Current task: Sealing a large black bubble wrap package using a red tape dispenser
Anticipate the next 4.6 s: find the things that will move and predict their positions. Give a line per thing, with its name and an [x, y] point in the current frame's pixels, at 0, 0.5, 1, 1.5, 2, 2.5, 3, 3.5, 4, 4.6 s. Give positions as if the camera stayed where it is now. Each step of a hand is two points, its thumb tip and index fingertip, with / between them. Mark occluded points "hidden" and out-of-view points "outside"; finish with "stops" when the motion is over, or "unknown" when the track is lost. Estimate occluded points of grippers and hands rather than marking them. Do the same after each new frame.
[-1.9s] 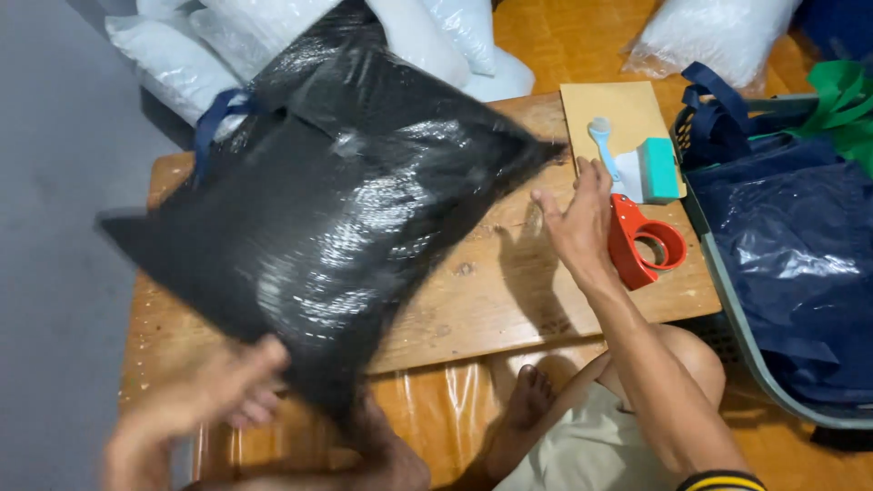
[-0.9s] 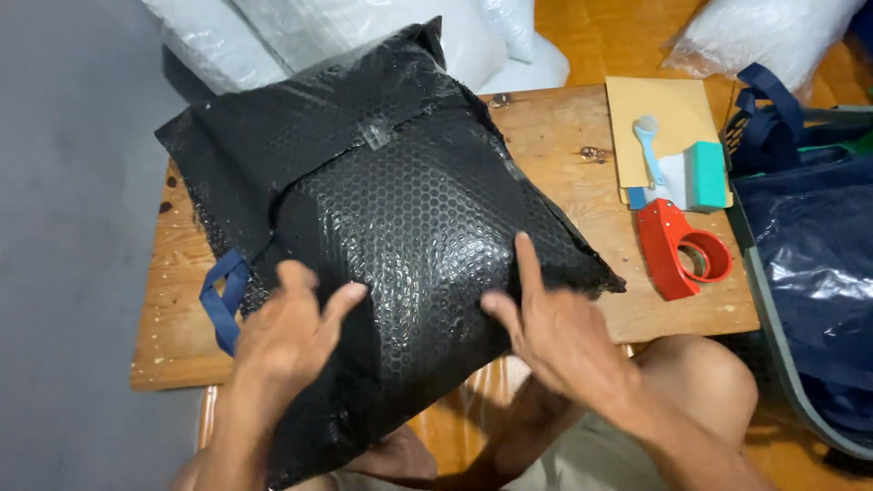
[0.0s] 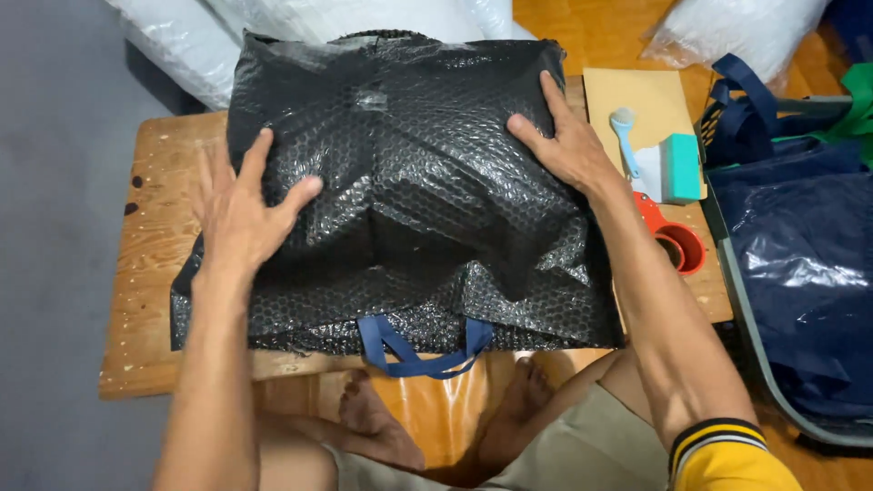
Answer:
red tape dispenser: [668, 239] [668, 239] [648, 225] [687, 239] [567, 371] [525, 377] [521, 374] [520, 382] [520, 384] [535, 378]
left hand: [320, 185]/[267, 135] [415, 177]/[385, 103] [488, 251]/[481, 171] [489, 240]/[496, 172] [497, 266]/[528, 256] [511, 313]/[500, 282] [501, 312]/[498, 274] [505, 310]/[506, 275] [507, 314]/[507, 277] [518, 344]/[521, 261]
right hand: [514, 125]/[545, 76] [513, 133]/[561, 80] [642, 236]/[672, 248] [688, 242]/[691, 264] [581, 394]/[566, 375] [535, 396]/[528, 387] [501, 412]/[522, 397] [498, 415]/[518, 400] [499, 416]/[513, 391] [505, 406]/[518, 389]

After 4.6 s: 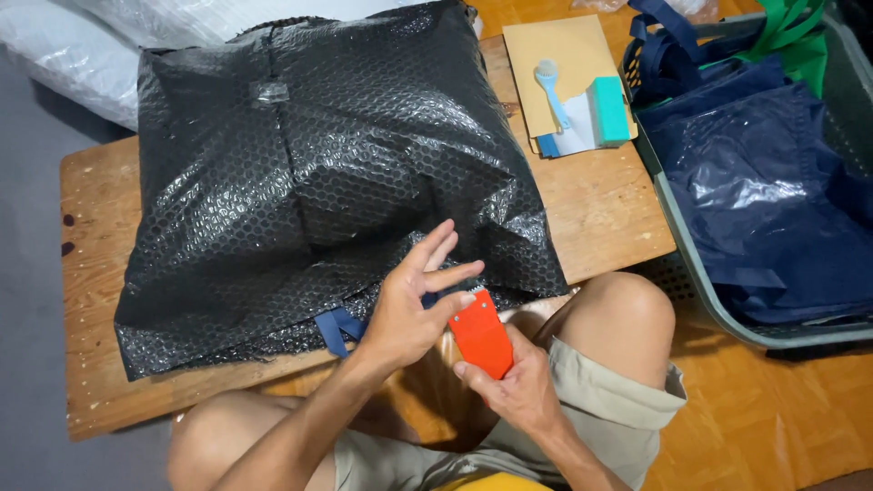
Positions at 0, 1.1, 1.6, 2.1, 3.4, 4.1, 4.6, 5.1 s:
red tape dispenser: [480, 336] [529, 290] [590, 184] [580, 178] [591, 192] stops
piece of clear tape: hidden hidden [489, 242] [491, 242] [546, 302] [597, 287] [549, 300] [536, 294]
left hand: [461, 306]/[450, 227] [550, 378]/[569, 371] [433, 271]/[467, 211] [371, 239]/[474, 208] [499, 380]/[545, 257] [484, 264]/[481, 211] [490, 260]/[508, 241] [509, 291]/[517, 248]
right hand: [465, 370]/[475, 352] [517, 325]/[518, 314] [569, 204]/[603, 198] [582, 193]/[608, 176] [548, 315]/[543, 334] [601, 296]/[599, 302] [529, 309]/[565, 288] [553, 280]/[583, 259]

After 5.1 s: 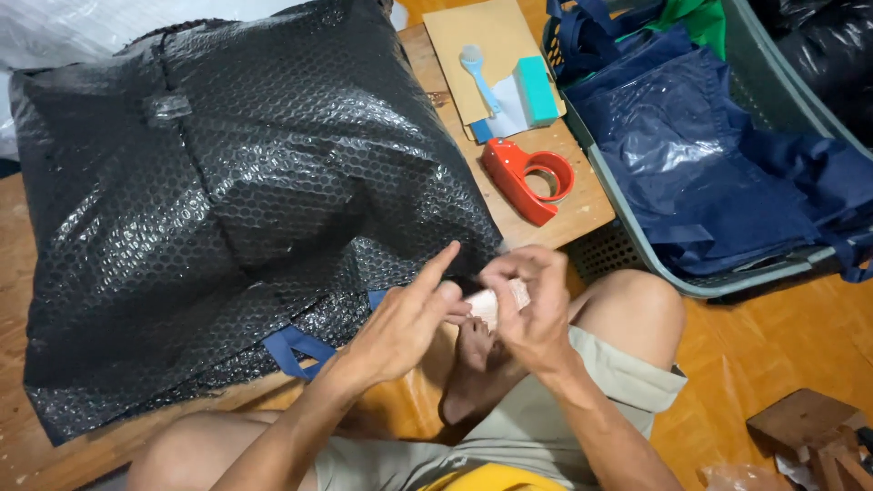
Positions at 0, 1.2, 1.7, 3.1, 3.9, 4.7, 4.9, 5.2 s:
red tape dispenser: [525, 179] [525, 179] [525, 179] [525, 179] [525, 179] [511, 172] [512, 171] [562, 164]
piece of clear tape: [475, 291] [457, 291] [456, 286] hidden hidden hidden hidden hidden
left hand: [447, 291]/[452, 246] [441, 294]/[435, 265] [440, 296]/[440, 272] [467, 351]/[474, 334] [392, 381]/[407, 366] [460, 343]/[486, 340] [466, 344]/[483, 355] [459, 341]/[486, 334]
right hand: [489, 275]/[515, 250] [471, 296]/[465, 306] [459, 297]/[481, 270] [530, 205]/[527, 199] [531, 181]/[530, 176] [496, 199]/[523, 184] [499, 195]/[525, 187] [556, 170]/[557, 168]

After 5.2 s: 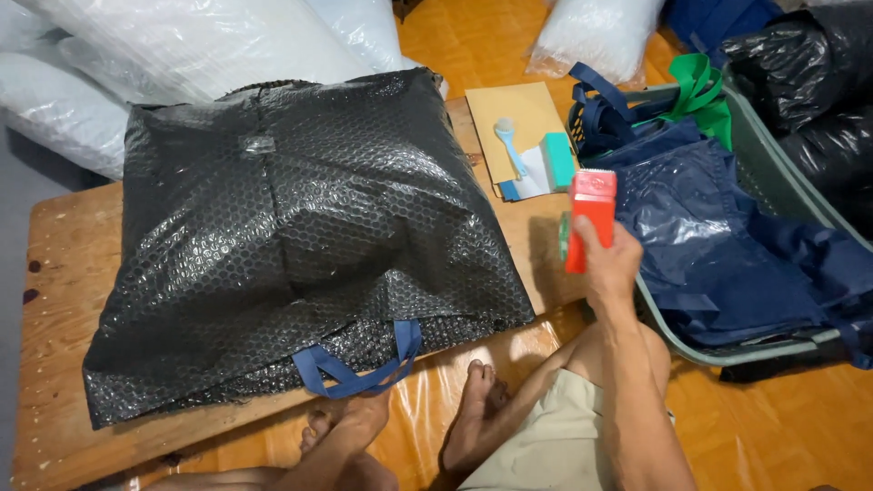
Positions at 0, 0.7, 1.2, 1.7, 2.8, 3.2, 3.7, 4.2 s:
red tape dispenser: [589, 218] [600, 286] [541, 328] [463, 362] [448, 373] [449, 375] [448, 361] [454, 370]
left hand: [480, 376]/[507, 373] [400, 401]/[400, 401] [388, 428]/[401, 422] [432, 320]/[419, 290] [411, 315]/[412, 283] [414, 309]/[411, 281] stops
right hand: [583, 223]/[584, 222] [615, 306]/[604, 292] [530, 369]/[535, 321] [453, 410]/[459, 361] [437, 417]/[451, 399] [441, 418]/[450, 395] [437, 404]/[443, 385] [447, 415]/[454, 388]

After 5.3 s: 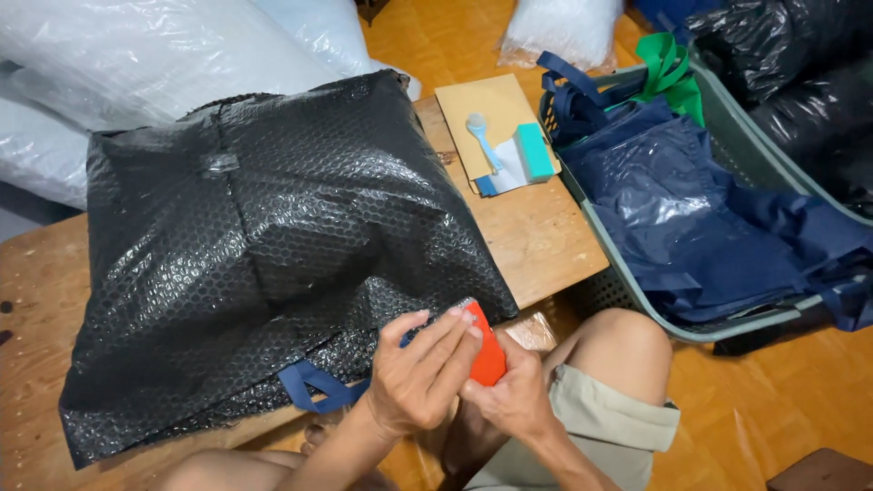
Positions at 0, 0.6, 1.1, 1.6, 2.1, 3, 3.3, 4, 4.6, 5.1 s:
red tape dispenser: [483, 346] [483, 356] [566, 228] [509, 212] [518, 221] [518, 221] [518, 221] [518, 221] [518, 221] [515, 211]
piece of clear tape: hidden hidden [456, 286] [449, 283] [459, 280] [472, 325] [527, 310] [578, 283] [569, 289] [565, 292]
left hand: [470, 352]/[476, 335] [476, 359]/[478, 339] [436, 330]/[431, 271] [354, 280]/[423, 262] [365, 291]/[431, 262] [401, 316]/[438, 251] [394, 280]/[444, 249] [490, 312]/[479, 274] [485, 310]/[479, 281] [455, 301]/[456, 325]
right hand: [464, 379]/[472, 356] [460, 395]/[464, 368] [542, 248]/[582, 235] [492, 229]/[519, 222] [495, 267]/[478, 263] [478, 346]/[474, 331] [535, 326]/[540, 321] [572, 281]/[583, 289] [570, 285]/[590, 306] [508, 232]/[520, 224]

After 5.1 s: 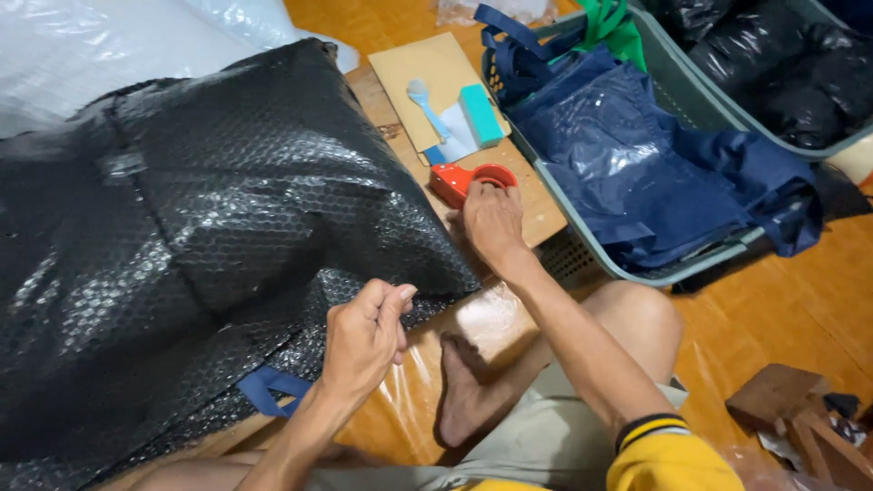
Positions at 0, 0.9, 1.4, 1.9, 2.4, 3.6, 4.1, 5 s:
red tape dispenser: [467, 183] [410, 342] [400, 356] [391, 365] [391, 363] [407, 331] [448, 271] [449, 191]
left hand: [406, 289]/[410, 314] [301, 275]/[358, 268] [360, 314]/[354, 286] [354, 313]/[340, 278] [348, 309]/[334, 274] [385, 314]/[374, 284] [480, 427]/[490, 406] [237, 310]/[319, 244]
right hand: [461, 205]/[472, 195] [412, 357]/[409, 351] [396, 415]/[403, 369] [392, 404]/[404, 360] [388, 407]/[405, 386] [387, 363]/[401, 338] [436, 299]/[435, 280] [425, 208]/[463, 192]

